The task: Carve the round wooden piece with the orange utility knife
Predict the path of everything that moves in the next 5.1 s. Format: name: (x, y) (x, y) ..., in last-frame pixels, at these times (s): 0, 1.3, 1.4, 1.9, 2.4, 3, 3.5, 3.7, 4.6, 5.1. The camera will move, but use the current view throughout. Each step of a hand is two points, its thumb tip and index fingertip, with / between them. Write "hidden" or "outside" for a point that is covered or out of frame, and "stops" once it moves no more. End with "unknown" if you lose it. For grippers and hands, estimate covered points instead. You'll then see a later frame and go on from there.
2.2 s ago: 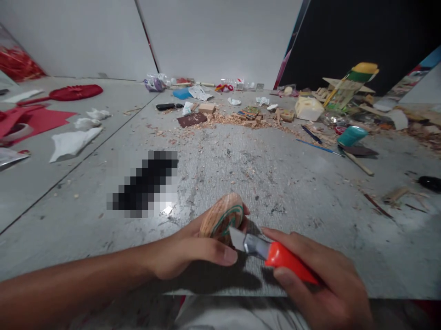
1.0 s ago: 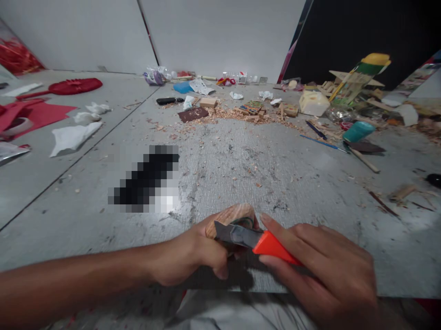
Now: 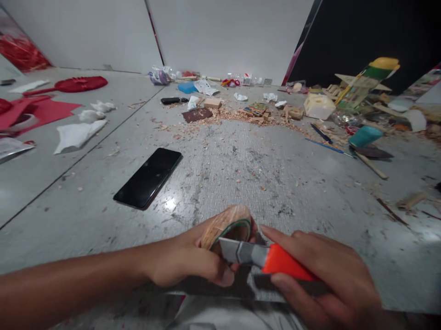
round wooden disc with green markings: (228, 233) (219, 235) (229, 229) (277, 203) (257, 181) (263, 194) (261, 194) (263, 197) (261, 198) (264, 204)
orange utility knife: (273, 259) (344, 224) (316, 227) (313, 193) (320, 172) (297, 213) (297, 215) (298, 217) (311, 213) (300, 220)
left hand: (232, 300)/(242, 250) (222, 297)/(243, 250) (234, 284)/(255, 241) (302, 251)/(294, 220) (289, 205)/(276, 181) (298, 229)/(275, 195) (288, 229)/(276, 191) (292, 231)/(279, 198) (293, 236)/(276, 202) (301, 243)/(283, 205)
right hand: (279, 263)/(266, 230) (333, 235)/(322, 220) (322, 236)/(312, 224) (324, 197)/(306, 198) (321, 175)/(313, 184) (303, 218)/(296, 223) (301, 218)/(296, 226) (305, 218)/(300, 228) (315, 216)/(314, 224) (304, 226)/(297, 228)

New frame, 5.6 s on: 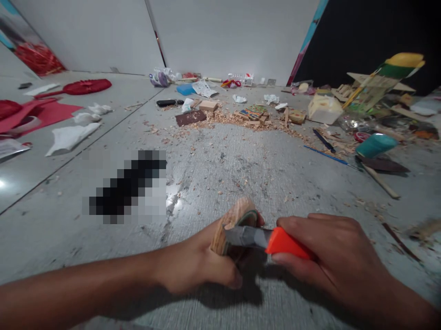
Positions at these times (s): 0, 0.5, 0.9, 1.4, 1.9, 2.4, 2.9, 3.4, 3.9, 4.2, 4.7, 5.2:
round wooden disc with green markings: (235, 230) (241, 226) (230, 229) (229, 225) (235, 219) (235, 220) (231, 218) (233, 217) (229, 214) (233, 215) stops
orange utility knife: (275, 241) (276, 216) (296, 192) (300, 207) (288, 217) (273, 251) (269, 253) (270, 253) (279, 232) (275, 242) (267, 243) (271, 242)
left hand: (245, 299)/(248, 246) (232, 277)/(252, 225) (212, 266)/(263, 221) (219, 216)/(268, 209) (243, 255)/(261, 201) (258, 269)/(252, 218) (256, 255)/(236, 221) (281, 300)/(249, 209) (277, 250)/(238, 213) (279, 272)/(250, 196) (267, 251)/(254, 219) (255, 242)/(246, 218)
right hand: (273, 253)/(287, 254) (278, 220)/(288, 219) (289, 196)/(298, 207) (290, 215)/(298, 220) (283, 224)/(283, 229) (275, 256)/(278, 263) (261, 263)/(270, 265) (267, 263)/(272, 261) (276, 244)/(268, 226) (271, 246)/(267, 254) (263, 247)/(270, 256) (271, 257)/(270, 243)

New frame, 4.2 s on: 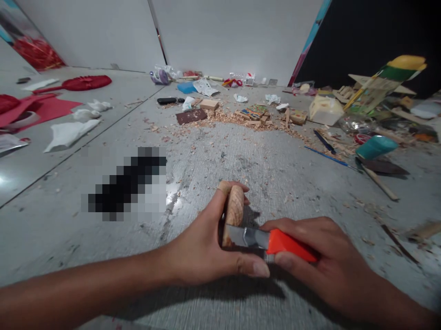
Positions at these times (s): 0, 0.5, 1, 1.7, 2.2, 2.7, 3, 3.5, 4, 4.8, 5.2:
round wooden disc with green markings: (234, 214) (236, 217) (235, 215) (224, 207) (229, 213) (227, 213) (225, 213) (231, 218) (229, 215) (225, 210) (231, 214)
orange utility knife: (274, 242) (267, 244) (271, 242) (278, 226) (264, 238) (337, 154) (280, 234) (267, 246) (268, 224) (272, 238) (271, 243)
left hand: (279, 272)/(250, 196) (267, 251)/(254, 219) (254, 242)/(246, 218) (240, 242)/(239, 211) (245, 244)/(236, 220) unknown
right hand: (271, 247)/(267, 254) (263, 248)/(269, 257) (271, 258)/(270, 243) (270, 233)/(275, 241) (262, 248)/(273, 255) (317, 163)/(319, 180) (275, 243)/(286, 251) (261, 254)/(272, 261) (267, 235)/(277, 234) (268, 249)/(267, 248) (265, 254)/(276, 259)

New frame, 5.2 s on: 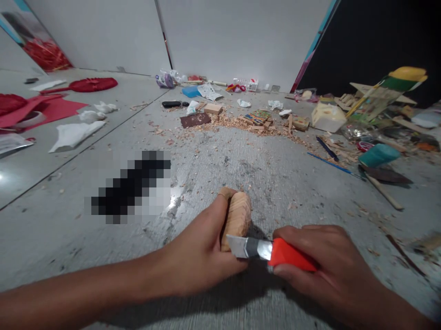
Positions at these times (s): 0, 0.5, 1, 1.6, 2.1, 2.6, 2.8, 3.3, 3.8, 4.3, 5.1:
round wooden disc with green markings: (236, 221) (225, 222) (236, 225) (233, 223) (232, 217) (211, 224) (222, 215) (227, 209) (221, 216) (228, 220) (228, 221)
orange utility knife: (277, 252) (304, 197) (277, 252) (282, 246) (280, 234) (332, 172) (304, 206) (280, 233) (260, 234) (256, 240) (258, 244)
left hand: (250, 256)/(243, 220) (245, 254)/(241, 204) (253, 262)/(248, 222) (242, 253)/(242, 213) (250, 246)/(240, 215) (232, 262)/(229, 220) (240, 250)/(242, 202) (234, 248)/(249, 189) (248, 260)/(249, 195) (269, 254)/(255, 212) (269, 269)/(253, 208)
right hand: (273, 264)/(282, 268) (304, 191)/(305, 203) (275, 260)/(284, 267) (281, 255)/(292, 254) (279, 243)/(291, 249) (326, 172)/(324, 181) (296, 211)/(304, 225) (273, 242)/(286, 250) (257, 240)/(256, 242) (252, 245)/(249, 249) (259, 253)/(248, 246)

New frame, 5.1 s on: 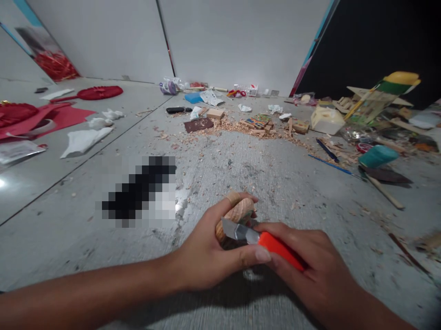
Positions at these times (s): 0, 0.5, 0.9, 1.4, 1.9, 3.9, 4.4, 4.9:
round wooden disc with green markings: (236, 221) (232, 225) (234, 219) (234, 219) (231, 218) (238, 212) (243, 215) (247, 220)
orange utility knife: (265, 241) (273, 238) (268, 244) (271, 243) (278, 233) (344, 173) (272, 232) (275, 235)
left hand: (276, 263)/(259, 208) (274, 243)/(257, 205) (276, 254)/(255, 199) (280, 265)/(256, 197) (268, 235)/(251, 206) (256, 240)/(267, 214) (259, 247)/(262, 219) (262, 251)/(252, 247)
right hand: (266, 250)/(255, 244) (274, 250)/(264, 223) (265, 251)/(253, 236) (271, 251)/(258, 232) (276, 241)/(265, 219) (336, 174)/(328, 180) (273, 239)/(272, 245) (279, 243)/(274, 245)

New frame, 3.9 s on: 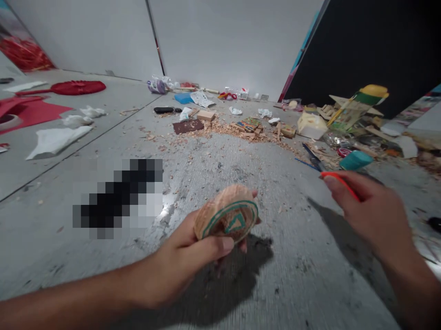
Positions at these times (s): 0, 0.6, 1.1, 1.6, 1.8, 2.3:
round wooden disc with green markings: (227, 217) (233, 220) (236, 226) (227, 215) (227, 221) (232, 228)
orange utility knife: (329, 177) (261, 237) (264, 240) (298, 181) (258, 240) (259, 251)
left hand: (244, 247)/(256, 218) (248, 253)/(252, 223) (250, 257)/(241, 253) (235, 261)/(245, 228) (247, 265)/(240, 232) (252, 265)/(249, 245)
right hand: (321, 178)/(314, 183) (262, 244)/(261, 249) (267, 248)/(262, 250) (304, 184)/(295, 187) (263, 251)/(262, 262) (263, 256)/(259, 267)

